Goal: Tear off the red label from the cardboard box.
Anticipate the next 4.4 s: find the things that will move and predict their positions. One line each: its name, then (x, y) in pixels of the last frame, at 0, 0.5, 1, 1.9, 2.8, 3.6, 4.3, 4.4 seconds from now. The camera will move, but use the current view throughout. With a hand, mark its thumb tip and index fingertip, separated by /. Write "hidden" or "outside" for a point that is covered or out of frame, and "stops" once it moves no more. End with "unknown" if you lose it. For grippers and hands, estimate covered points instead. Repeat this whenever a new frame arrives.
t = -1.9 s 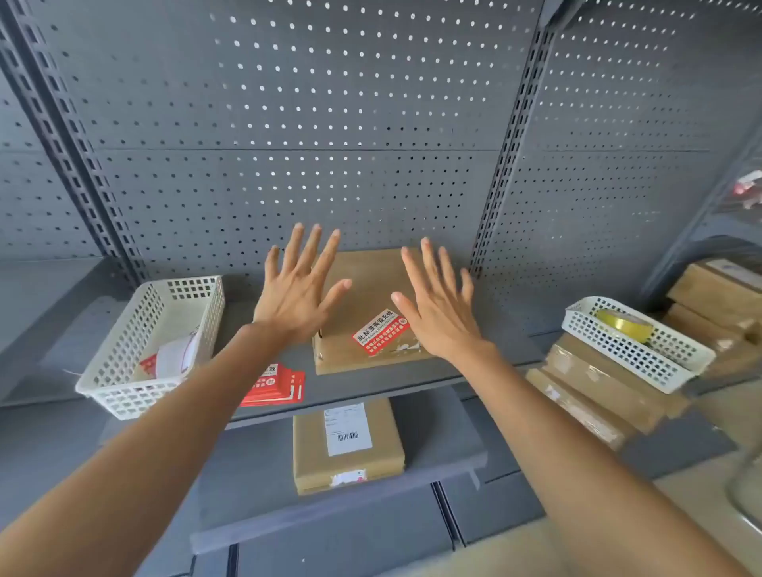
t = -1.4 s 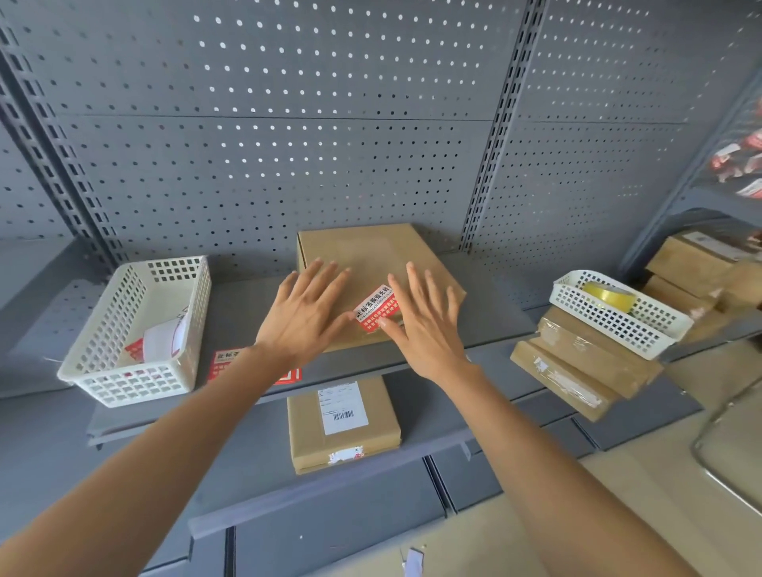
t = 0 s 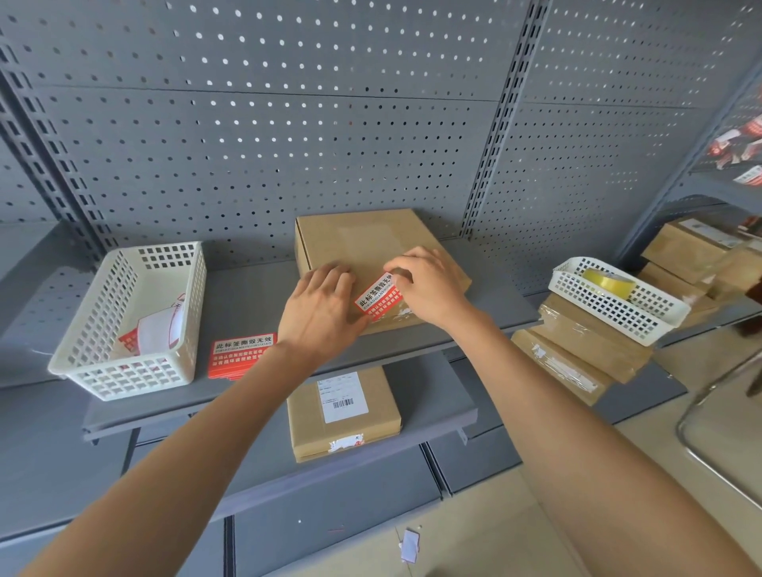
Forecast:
left hand: (367, 319)/(344, 286) (369, 322)/(343, 291) (371, 310)/(392, 266) (366, 310)/(389, 267) (365, 312)/(389, 266) (354, 322)/(385, 276) stops
right hand: (398, 273)/(385, 270) (389, 272)/(386, 274) (402, 266)/(389, 280) (392, 257)/(389, 257) (398, 281)/(389, 273) (394, 276)/(393, 275) stops

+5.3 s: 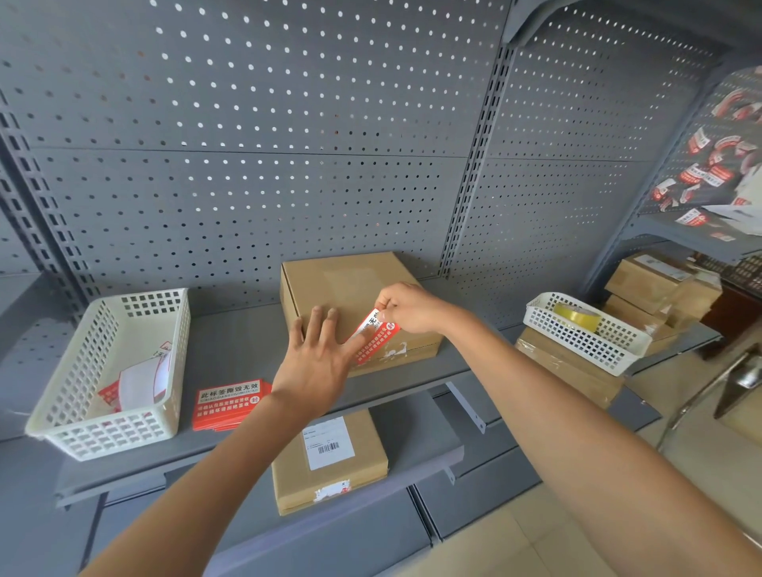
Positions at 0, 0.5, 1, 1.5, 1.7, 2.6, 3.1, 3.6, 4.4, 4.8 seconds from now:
left hand: (337, 365)/(365, 319) (349, 352)/(360, 321) (370, 339)/(343, 324) (367, 339)/(342, 323) (365, 342)/(340, 322) (365, 340)/(354, 326) (365, 334)/(357, 332) (359, 330)/(354, 336) stops

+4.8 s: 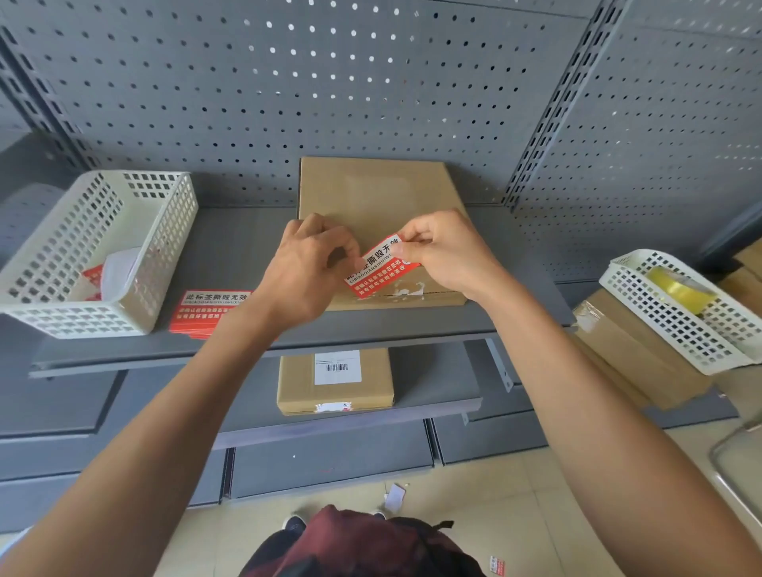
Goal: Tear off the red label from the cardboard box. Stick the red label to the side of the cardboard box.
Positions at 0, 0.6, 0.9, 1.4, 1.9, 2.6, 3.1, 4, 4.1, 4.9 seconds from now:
red and white seal label: (380, 267) (379, 268) (381, 268) (381, 270) (380, 271) (382, 270) (386, 250) (414, 250) (419, 256) (397, 308)
left hand: (360, 258)/(355, 264) (357, 262)/(356, 266) (360, 263)/(356, 269) (359, 265)/(354, 271) (362, 266)/(355, 274) (360, 269)/(356, 277) (372, 238)/(363, 248) (388, 237)/(385, 244) (388, 243)/(388, 253) (368, 294)/(339, 271)
right hand: (390, 251)/(391, 253) (391, 254)/(395, 255) (395, 256)/(394, 256) (393, 258)/(390, 256) (392, 258)/(391, 257) (391, 259)/(390, 263) (403, 232)/(410, 244) (450, 244)/(442, 243) (451, 251)/(444, 247) (430, 302)/(430, 303)

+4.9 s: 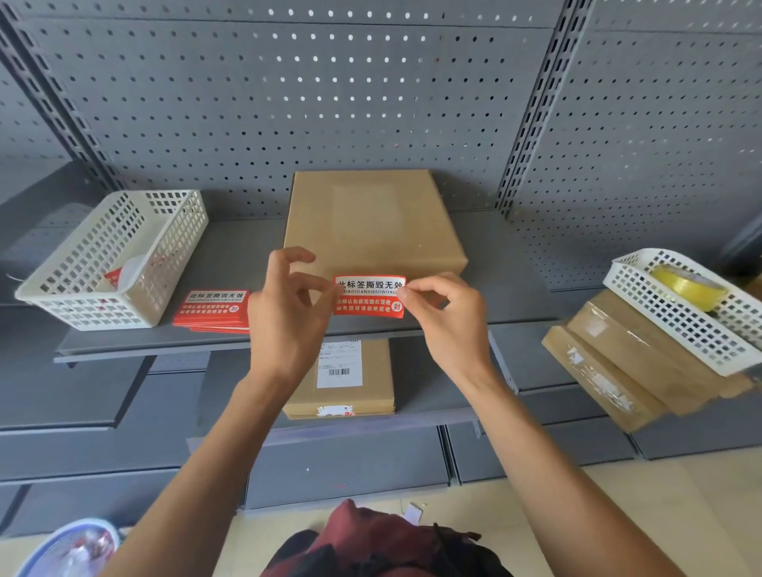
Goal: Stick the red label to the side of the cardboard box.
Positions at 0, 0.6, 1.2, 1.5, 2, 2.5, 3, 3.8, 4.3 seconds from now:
red and white seal label: (369, 296) (371, 290) (369, 289) (371, 287) (372, 287) (371, 287) (375, 218) (367, 211) (364, 216)
large flat cardboard box: (371, 234) (371, 234) (371, 234) (371, 234) (371, 234) (371, 234) (373, 221) (367, 217) (365, 219)
left hand: (340, 283)/(312, 261) (343, 280)/(310, 265) (340, 273)/(309, 266) (342, 273)/(313, 265) (344, 277)/(322, 252) (354, 288)/(331, 252) (349, 187)/(333, 171) (351, 174)/(334, 169) (312, 181)/(328, 163)
right hand: (403, 292)/(403, 293) (399, 278)/(398, 290) (398, 278)/(396, 294) (401, 277)/(401, 293) (404, 277)/(426, 266) (387, 274)/(422, 245) (386, 188)/(430, 162) (379, 176)/(415, 170) (413, 175)/(412, 170)

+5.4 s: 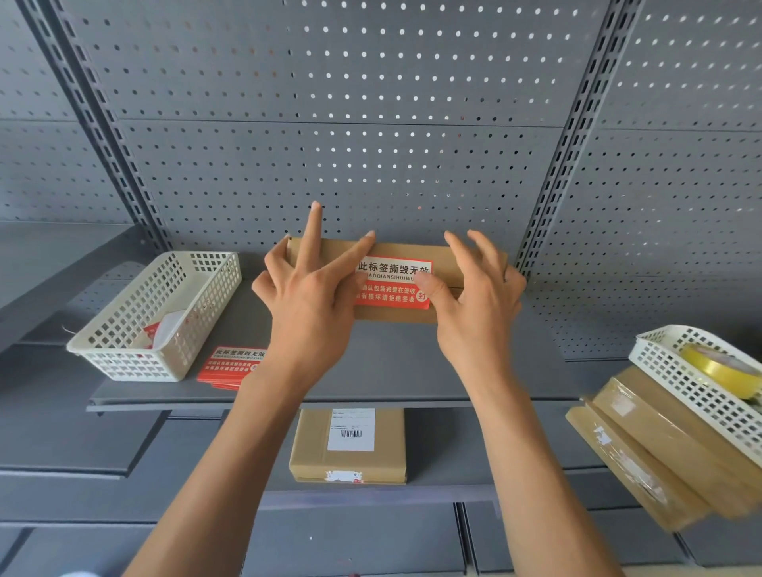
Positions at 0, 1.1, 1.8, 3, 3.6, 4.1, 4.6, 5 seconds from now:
red and white seal label: (392, 283) (390, 277) (396, 272) (398, 280) (394, 295) (393, 300) (377, 285) (367, 274)
large flat cardboard box: (393, 280) (392, 275) (397, 272) (398, 280) (393, 294) (390, 297) (378, 286) (370, 276)
left hand: (353, 269)/(371, 233) (365, 297)/(362, 229) (359, 286)/(359, 228) (370, 260)/(352, 232) (368, 261)/(353, 252) (345, 271)/(350, 260) (348, 280)/(337, 233) (358, 301)/(329, 225)
right hand: (422, 268)/(450, 232) (430, 290)/(448, 227) (438, 287)/(451, 225) (431, 260)/(449, 238) (426, 261)/(441, 253) (442, 275)/(440, 261) (417, 295)/(426, 240) (373, 288)/(409, 228)

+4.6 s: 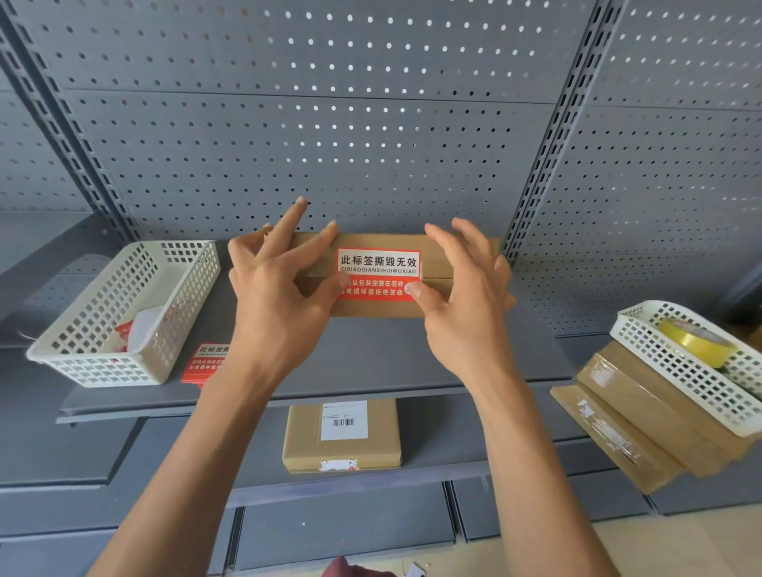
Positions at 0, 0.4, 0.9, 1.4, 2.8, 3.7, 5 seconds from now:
red and white seal label: (379, 275) (368, 263) (370, 255) (360, 235) (360, 236) (360, 216) (360, 209)
large flat cardboard box: (377, 275) (368, 264) (370, 255) (358, 236) (357, 237) (360, 217) (356, 212)
left hand: (348, 271)/(334, 219) (361, 293)/(324, 211) (345, 272)/(311, 188) (328, 248)/(286, 171) (314, 219)/(308, 191) (325, 187)/(318, 182) (331, 200)/(315, 168)
right hand: (420, 283)/(428, 225) (376, 278)/(411, 213) (392, 269)/(414, 209) (411, 254)/(413, 203) (410, 225)/(405, 190) (398, 185)/(411, 182) (371, 192)/(408, 166)

